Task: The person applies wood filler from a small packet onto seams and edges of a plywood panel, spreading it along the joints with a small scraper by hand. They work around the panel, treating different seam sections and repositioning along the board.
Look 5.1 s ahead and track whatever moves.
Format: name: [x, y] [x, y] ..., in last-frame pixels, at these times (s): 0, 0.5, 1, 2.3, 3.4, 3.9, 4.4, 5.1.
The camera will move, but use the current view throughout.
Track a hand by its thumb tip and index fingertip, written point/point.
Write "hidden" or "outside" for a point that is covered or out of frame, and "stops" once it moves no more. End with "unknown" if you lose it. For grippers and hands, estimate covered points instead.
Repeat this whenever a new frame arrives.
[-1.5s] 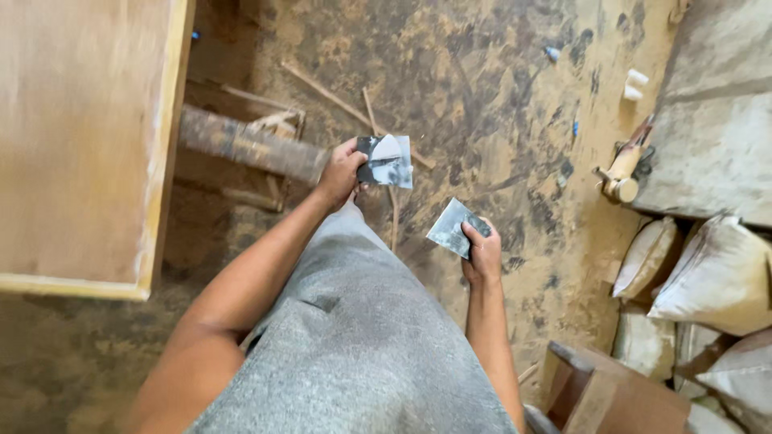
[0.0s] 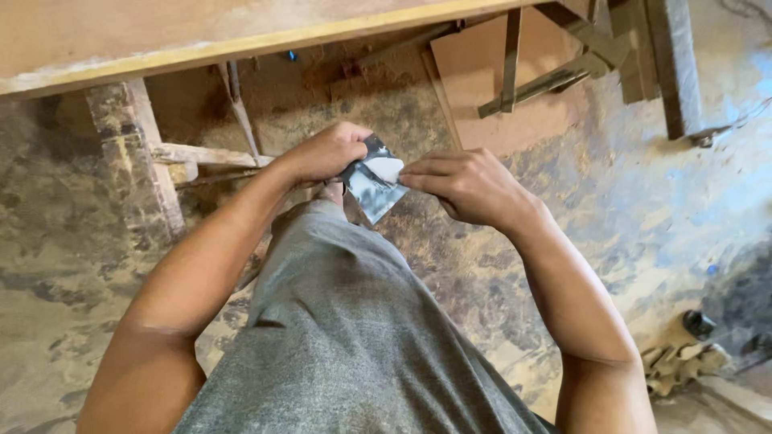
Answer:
metal scraper with a blob of filler: [374, 178] [382, 98] [208, 64] [233, 129] [255, 106] [267, 108] [283, 100] [296, 78]
small flat metal scraper: hidden [381, 101] [324, 35] hidden [297, 45] [320, 43] [338, 34] [363, 36]
left hand: [364, 154]/[374, 161] [366, 77]/[374, 84] [185, 78]/[185, 61] [210, 145]/[217, 144] [235, 118]/[237, 114] [247, 109]/[253, 102] [263, 102]/[268, 101] [277, 78]/[287, 70]
right hand: [433, 184]/[405, 180] [421, 95]/[391, 96] [327, 34]/[315, 34] [272, 78]/[258, 79] [317, 60]/[293, 50] [333, 51]/[310, 41] [350, 48]/[329, 35] [380, 49]/[357, 36]

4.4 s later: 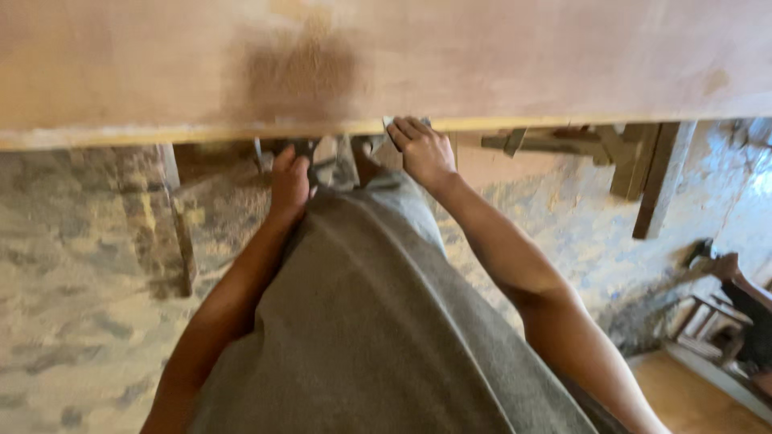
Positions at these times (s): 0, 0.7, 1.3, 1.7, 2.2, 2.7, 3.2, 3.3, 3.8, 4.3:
metal scraper with a blob of filler: [324, 163] [347, 155] [347, 153] [351, 155] [367, 151] [380, 150] [394, 141] [398, 142] [409, 131] [393, 133]
small flat metal scraper: [401, 125] [423, 129] [414, 130] [431, 125] [444, 137] [462, 131] [489, 122] [488, 129] [488, 122] [468, 135]
left hand: [303, 161]/[309, 161] [327, 151]/[339, 144] [328, 150]/[340, 144] [330, 150]/[340, 144] [347, 145]/[358, 141] [361, 140]/[371, 139] [374, 136]/[384, 134] [379, 134]/[387, 133] [390, 126]/[405, 115] [374, 132]/[387, 123]
right hand: [409, 142]/[391, 124] [436, 147]/[417, 128] [422, 147]/[402, 128] [440, 146]/[419, 130] [450, 152]/[435, 133] [464, 142]/[451, 129] [483, 143]/[471, 129] [489, 143]/[478, 126] [482, 137]/[470, 124] [467, 147]/[452, 135]

